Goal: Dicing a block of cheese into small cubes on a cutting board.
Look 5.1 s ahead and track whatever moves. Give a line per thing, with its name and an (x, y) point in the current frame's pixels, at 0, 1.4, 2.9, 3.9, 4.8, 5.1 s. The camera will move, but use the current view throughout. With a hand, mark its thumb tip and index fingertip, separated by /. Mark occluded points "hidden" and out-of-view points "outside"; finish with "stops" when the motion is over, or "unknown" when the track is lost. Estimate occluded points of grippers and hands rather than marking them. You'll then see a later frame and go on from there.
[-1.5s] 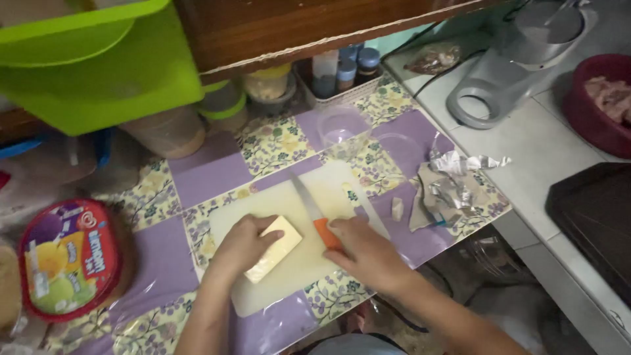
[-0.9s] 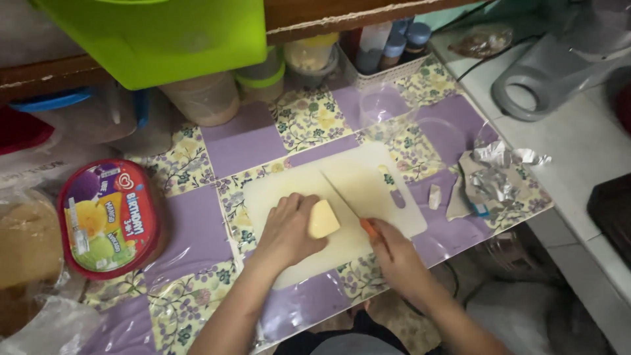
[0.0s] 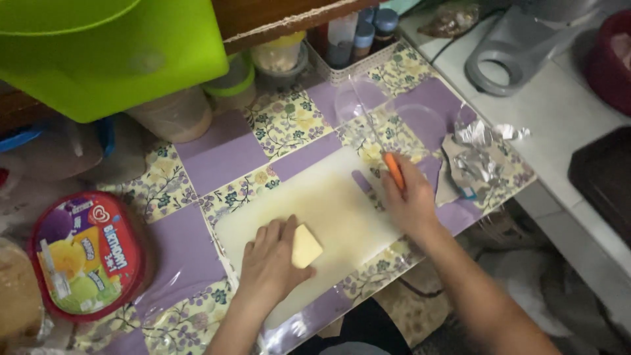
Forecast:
orange-handled knife: (385, 153) (336, 284) (334, 288) (348, 282) stops
block of cheese: (293, 254) (283, 287) stops
white cutting board: (311, 230) (307, 256) stops
left hand: (310, 277)/(291, 218) (275, 271)/(283, 231) (281, 261)/(288, 239) (288, 260)/(291, 237) (318, 279)/(304, 264) (303, 265)/(300, 249)
right hand: (387, 177)/(392, 154) (354, 316)/(347, 287) (347, 317)/(346, 305) (361, 305)/(360, 294) (359, 301)/(355, 293) (360, 304)/(365, 299)

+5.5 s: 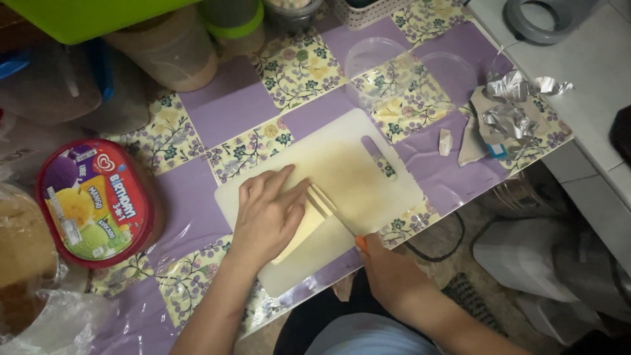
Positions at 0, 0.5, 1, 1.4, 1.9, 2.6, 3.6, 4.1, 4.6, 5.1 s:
orange-handled knife: (353, 235) (350, 237) (364, 215) (358, 223) (390, 198) (386, 200) (337, 218) (332, 226) stops
cheese sticks: (321, 201) (321, 201) (321, 201) (321, 201) (336, 201) (342, 170) (326, 155) stops
left hand: (303, 202)/(307, 181) (315, 196)/(310, 194) (313, 186)/(298, 154) (330, 184)/(327, 174) (323, 197)/(340, 199) (340, 175)/(342, 165) (277, 206)/(291, 176) (274, 209)/(290, 178) (271, 206)/(293, 176) (277, 207)/(295, 185)
right hand: (364, 255)/(370, 254) (365, 269)/(367, 255) (377, 243)/(364, 231) (370, 249)/(357, 247) (395, 223)/(381, 222) (392, 223)/(377, 220) (363, 260)/(349, 225) (350, 270)/(343, 234) (360, 281)/(347, 235) (367, 278)/(348, 236)

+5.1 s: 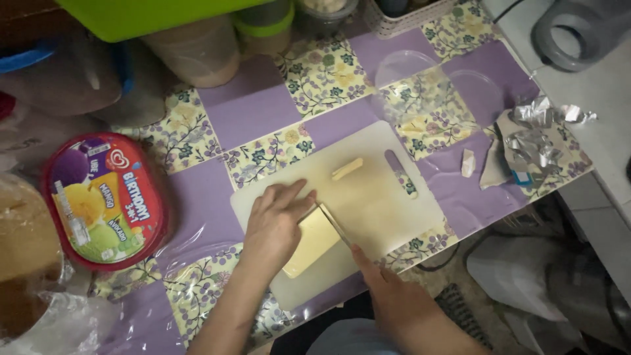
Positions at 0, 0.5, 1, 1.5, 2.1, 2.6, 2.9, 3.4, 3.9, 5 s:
orange-handled knife: (347, 243) (342, 239) (357, 245) (359, 233) (362, 229) (361, 227) (360, 225) (360, 228) (355, 227) (373, 229)
left hand: (293, 219)/(313, 197) (286, 220)/(311, 197) (336, 241)/(334, 217) (332, 214)/(333, 194) (324, 208)/(325, 193) (325, 212)/(322, 202) (341, 229)/(329, 216) (318, 211)/(318, 193) (319, 205)/(319, 198) (342, 227)/(343, 209)
right hand: (377, 296)/(360, 251) (362, 281)/(350, 243) (375, 274)/(362, 241) (384, 280)/(371, 238) (383, 269)/(371, 233) (388, 271)/(370, 230) (379, 279)/(364, 229) (383, 267)/(366, 230) (374, 267)/(362, 231) (383, 255)/(373, 224)

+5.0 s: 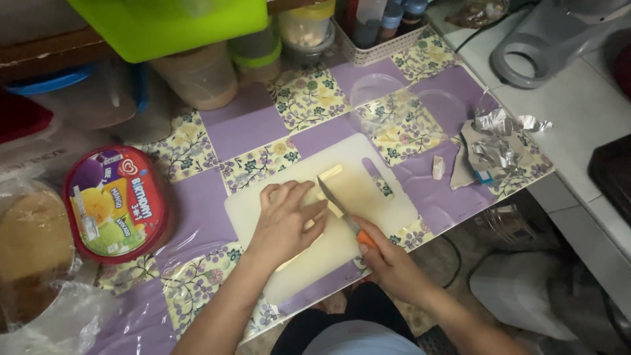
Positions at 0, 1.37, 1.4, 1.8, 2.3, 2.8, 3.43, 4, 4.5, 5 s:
orange-handled knife: (355, 226) (340, 241) (340, 241) (349, 242) (351, 234) (336, 240) (335, 230) (330, 224) (330, 227) (339, 228)
block of cheese: (293, 247) (293, 247) (293, 247) (293, 247) (293, 247) (294, 232) (292, 223) (290, 228) stops
cheese sticks: (333, 206) (328, 206) (329, 205) (333, 196) (336, 174) (332, 180) stops
left hand: (324, 221)/(325, 206) (323, 213)/(330, 205) (321, 213)/(330, 204) (332, 206)/(337, 194) (339, 181)/(329, 166) (303, 244)/(292, 194) (317, 235)/(292, 181) (290, 203)/(296, 188) (289, 200)/(295, 189) (318, 226)/(318, 206)
right hand: (364, 248)/(355, 222) (368, 270)/(345, 248) (369, 271)/(346, 248) (373, 272)/(354, 248) (377, 270)/(359, 243) (352, 269)/(340, 240) (352, 259)/(341, 235) (347, 254)/(338, 223) (349, 269)/(336, 226) (354, 255)/(344, 228)

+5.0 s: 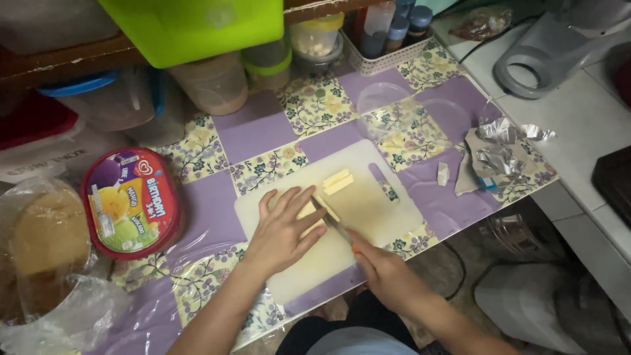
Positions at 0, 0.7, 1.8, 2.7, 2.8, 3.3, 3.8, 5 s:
orange-handled knife: (344, 233) (350, 230) (345, 231) (346, 233) (345, 233) (338, 231) (346, 229) (337, 216)
cheese sticks: (328, 209) (328, 209) (328, 209) (328, 209) (328, 209) (328, 209) (328, 209) (315, 200)
left hand: (324, 230)/(324, 211) (334, 223)/(328, 202) (323, 208)/(318, 200) (314, 208)/(316, 197) (314, 206)/(315, 197) (318, 218)/(316, 214) (319, 220)/(318, 207) (300, 197)/(301, 186)
right hand: (359, 260)/(349, 233) (366, 267)/(353, 230) (365, 275)/(352, 234) (363, 272)/(356, 233) (364, 275)/(353, 230) (355, 278)/(342, 234) (359, 254)/(348, 224) (351, 243)/(340, 212)

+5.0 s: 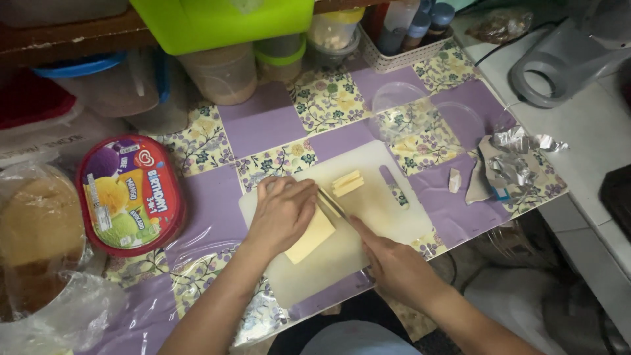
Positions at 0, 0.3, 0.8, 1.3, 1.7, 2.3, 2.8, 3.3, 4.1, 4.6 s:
orange-handled knife: (351, 221) (348, 221) (353, 217) (359, 226) (361, 224) (369, 222) (368, 228) (405, 215) (396, 217) (382, 224)
cheese sticks: (331, 204) (331, 205) (334, 202) (332, 196) (337, 195) (336, 193) (333, 199) (318, 195) (352, 188) (351, 195)
left hand: (314, 199)/(315, 187) (316, 198)/(315, 195) (311, 194)/(315, 178) (335, 188)/(335, 164) (338, 189)/(338, 173) (337, 191)/(346, 169) (338, 193)/(343, 181) (328, 196)/(331, 186) (348, 195)/(355, 169) (343, 204)/(348, 177)
right hand: (365, 250)/(354, 217) (369, 266)/(351, 216) (367, 242)/(353, 219) (371, 243)/(352, 215) (376, 241)/(359, 217) (386, 236)/(366, 216) (383, 244)/(365, 220) (418, 235)/(409, 203) (400, 246)/(400, 215) (394, 256)/(384, 219)

